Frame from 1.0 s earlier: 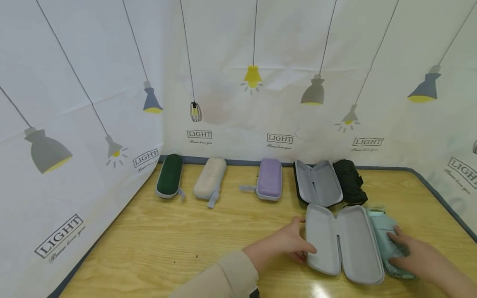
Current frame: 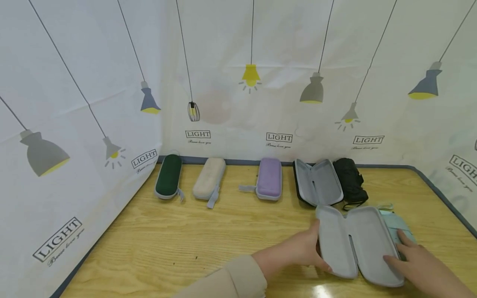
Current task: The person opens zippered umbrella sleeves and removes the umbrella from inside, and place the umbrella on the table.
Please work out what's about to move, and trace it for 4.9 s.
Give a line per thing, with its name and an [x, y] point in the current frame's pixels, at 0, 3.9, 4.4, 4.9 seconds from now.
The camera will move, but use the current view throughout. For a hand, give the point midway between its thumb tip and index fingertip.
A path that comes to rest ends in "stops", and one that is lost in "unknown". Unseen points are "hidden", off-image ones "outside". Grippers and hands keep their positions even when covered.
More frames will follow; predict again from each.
mint green zippered case: [358, 245] hidden hidden [393, 205]
mint green folded umbrella: [399, 235] hidden hidden [435, 201]
left hand: [321, 237] [304, 227] [289, 222] [280, 219]

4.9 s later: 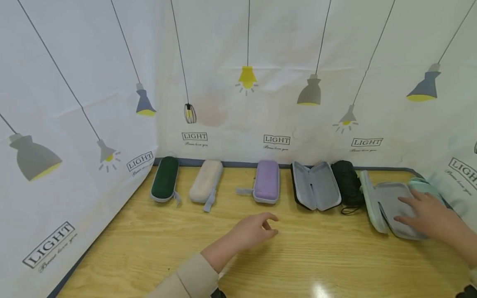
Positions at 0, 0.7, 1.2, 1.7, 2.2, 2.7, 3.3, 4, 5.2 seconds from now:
purple zippered case: [267, 181] [267, 181] [267, 181] [268, 185] [268, 198] [274, 210] [276, 221] [277, 223] [277, 234]
left hand: [277, 222] [254, 193] [250, 188] [252, 199] [257, 214] [267, 229] [276, 246] [285, 239] [271, 255]
right hand: [390, 207] [333, 213] [300, 227] [290, 231] [286, 232] [281, 240] [288, 250] [292, 241] [311, 251]

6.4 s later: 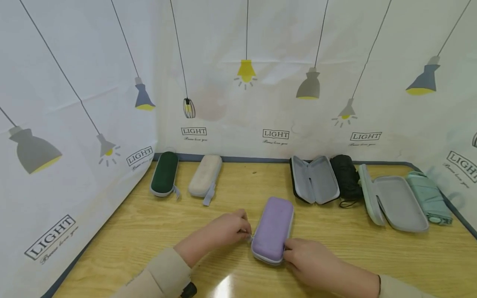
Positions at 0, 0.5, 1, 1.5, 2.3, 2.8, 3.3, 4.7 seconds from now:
left hand: [250, 232] [254, 218] [263, 232] [262, 235] [251, 227] [252, 229] [252, 229] [250, 207]
right hand: [285, 259] [277, 259] [273, 258] [284, 252] [300, 242] [300, 244] [306, 244] [296, 262]

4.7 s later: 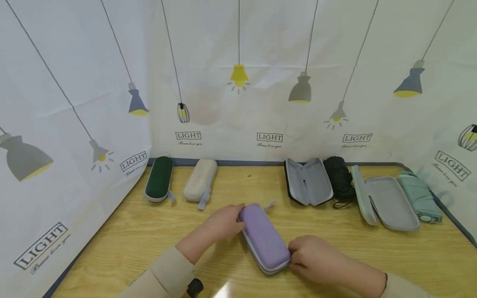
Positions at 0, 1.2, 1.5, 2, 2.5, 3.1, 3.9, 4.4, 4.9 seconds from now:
left hand: [245, 210] [254, 216] [253, 216] [256, 212] [262, 214] [263, 213] [266, 215] [264, 213] [252, 216]
right hand: [291, 264] [287, 263] [288, 260] [286, 260] [280, 265] [285, 256] [284, 225] [282, 223] [258, 242]

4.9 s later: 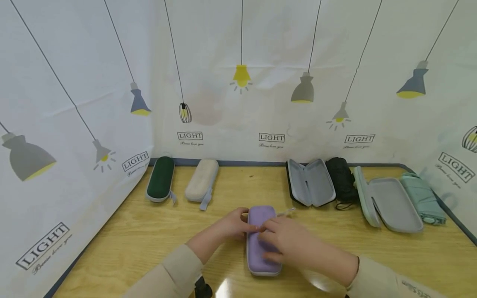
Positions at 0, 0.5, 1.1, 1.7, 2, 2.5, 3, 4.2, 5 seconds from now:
purple zippered case: [264, 241] [264, 240] [266, 241] [266, 240] [268, 238] [272, 236] [277, 236] stops
purple folded umbrella: hidden hidden hidden hidden hidden [266, 240] [266, 240] [275, 237] [283, 233]
left hand: [254, 216] [250, 217] [252, 221] [251, 225] [252, 225] [253, 227] [254, 228] [258, 223] [255, 223]
right hand: [260, 243] [251, 262] [253, 261] [253, 256] [255, 251] [268, 255] [275, 240] [268, 226] [273, 223]

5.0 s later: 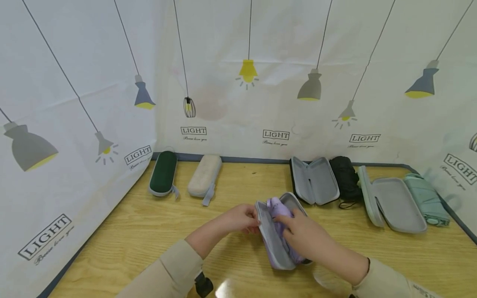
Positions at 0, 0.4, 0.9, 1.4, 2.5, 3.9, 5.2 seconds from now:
purple zippered case: [283, 233] [283, 233] [275, 232] [263, 227] [250, 224] [243, 208] [241, 180]
purple folded umbrella: [287, 231] [287, 230] [293, 221] [304, 217] [294, 233] [278, 215] [270, 183]
left hand: [259, 220] [258, 219] [251, 215] [238, 210] [233, 207] [255, 230] [256, 194]
right hand: [277, 220] [276, 217] [287, 210] [296, 207] [292, 239] [274, 226] [270, 197]

